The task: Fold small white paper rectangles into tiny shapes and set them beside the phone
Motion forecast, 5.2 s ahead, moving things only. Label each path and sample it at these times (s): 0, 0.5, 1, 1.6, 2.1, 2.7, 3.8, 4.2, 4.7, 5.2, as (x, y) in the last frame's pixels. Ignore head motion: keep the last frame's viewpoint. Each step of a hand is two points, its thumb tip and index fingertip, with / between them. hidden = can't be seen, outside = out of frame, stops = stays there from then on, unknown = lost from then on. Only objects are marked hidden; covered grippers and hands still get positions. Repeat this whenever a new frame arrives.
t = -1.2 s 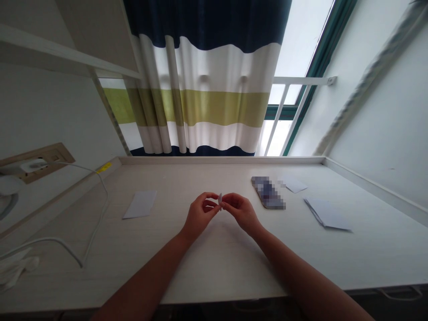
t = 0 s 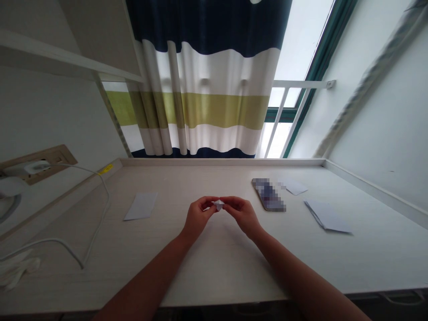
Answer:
left hand: (219, 206)/(219, 200) (221, 206)/(219, 200) (221, 207)/(216, 199) (224, 208)/(220, 206) (225, 209)/(220, 209) (223, 208)/(221, 213) (215, 200)/(213, 200) (211, 197)/(209, 197) (215, 200)/(213, 200) (210, 195)/(208, 196)

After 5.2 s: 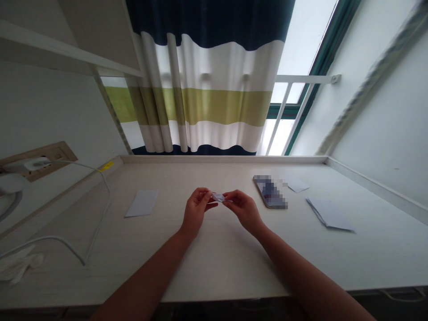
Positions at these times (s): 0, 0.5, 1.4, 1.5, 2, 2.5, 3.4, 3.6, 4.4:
left hand: (211, 192)/(209, 193) (221, 203)/(218, 198) (221, 201)/(220, 205) (221, 201)/(221, 205) (223, 202)/(222, 205) (222, 202)/(221, 208) (216, 198)/(218, 199) (216, 198)/(218, 198) (213, 195)/(217, 190)

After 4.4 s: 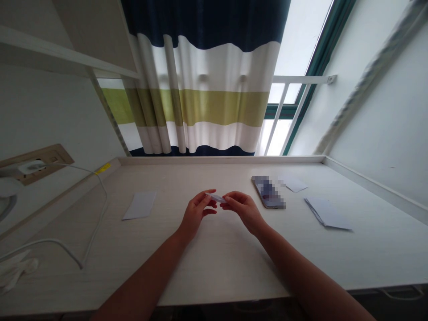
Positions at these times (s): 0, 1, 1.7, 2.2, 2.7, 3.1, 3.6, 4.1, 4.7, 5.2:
tiny folded white paper boat: (217, 198) (218, 205) (218, 207) stops
left hand: (211, 196)/(215, 191) (218, 200)/(219, 196) (219, 203)/(218, 200) (219, 202)/(218, 200) (217, 200)/(218, 200) (220, 207)/(219, 202) (219, 207)/(218, 204) (220, 211)/(219, 206) (218, 209)/(215, 206) (217, 209)/(214, 209)
right hand: (225, 198)/(224, 199) (219, 205)/(218, 205) (218, 207)/(217, 205) (219, 207)/(218, 205) (221, 208)/(219, 206) (220, 209)/(220, 207) (219, 211)/(218, 211) stops

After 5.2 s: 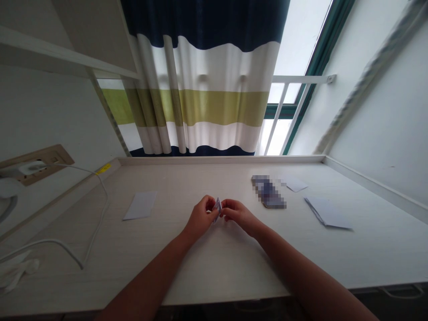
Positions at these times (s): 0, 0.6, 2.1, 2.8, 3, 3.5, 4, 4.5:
tiny folded white paper boat: (218, 208) (218, 209) (220, 204) (221, 205) (221, 205) (220, 202) (217, 198) (218, 198)
left hand: (218, 209)/(215, 208) (216, 209)/(214, 209) (218, 202)/(216, 203) (220, 204)/(218, 204) (220, 204)/(217, 205) (217, 203)/(214, 201) (219, 204)/(216, 195) (217, 201)/(215, 196)
right hand: (220, 212)/(220, 212) (221, 213)/(220, 214) (222, 204)/(221, 206) (224, 205)/(223, 203) (223, 206)/(223, 204) (223, 200)/(223, 199) (219, 206)/(221, 206) (220, 204)/(218, 204)

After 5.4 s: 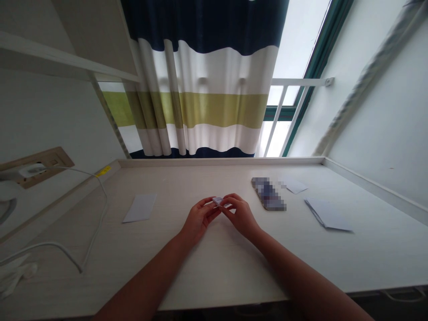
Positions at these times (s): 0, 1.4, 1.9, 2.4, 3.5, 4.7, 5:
tiny folded white paper boat: (218, 201) (212, 196) (213, 171) (213, 172) (277, 173) stops
left hand: (216, 203)/(216, 199) (208, 196)/(209, 194) (209, 169)/(211, 169) (208, 170)/(210, 170) (196, 195)/(196, 193) (146, 201)/(148, 204) (144, 201)/(145, 205)
right hand: (220, 207)/(218, 207) (222, 198)/(221, 198) (222, 172)/(220, 171) (221, 172)/(220, 171) (281, 175)/(280, 175) (223, 212)/(221, 210) (222, 213)/(220, 211)

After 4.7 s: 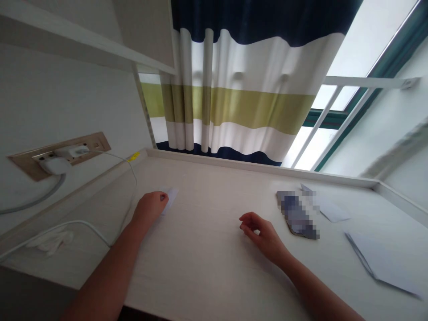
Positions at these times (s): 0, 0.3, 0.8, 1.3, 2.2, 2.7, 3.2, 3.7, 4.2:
white paper rectangle: (167, 200) (165, 199) (165, 194) (227, 198) (246, 214) (244, 212) stops
left hand: (167, 196)/(167, 197) (165, 195)/(165, 199) (161, 188)/(161, 188) (221, 186)/(220, 188) (243, 211)/(240, 206) (245, 215)/(238, 194) (245, 215)/(239, 196) (245, 217)/(239, 197) (242, 208)/(238, 216)
right hand: (243, 226)/(241, 223) (242, 227)/(240, 224) (241, 227)/(239, 225) (241, 208)/(240, 203) (254, 206)/(251, 204) (252, 209)/(249, 205) (250, 211)/(249, 204) (245, 217)/(246, 215) (242, 219)/(243, 216)

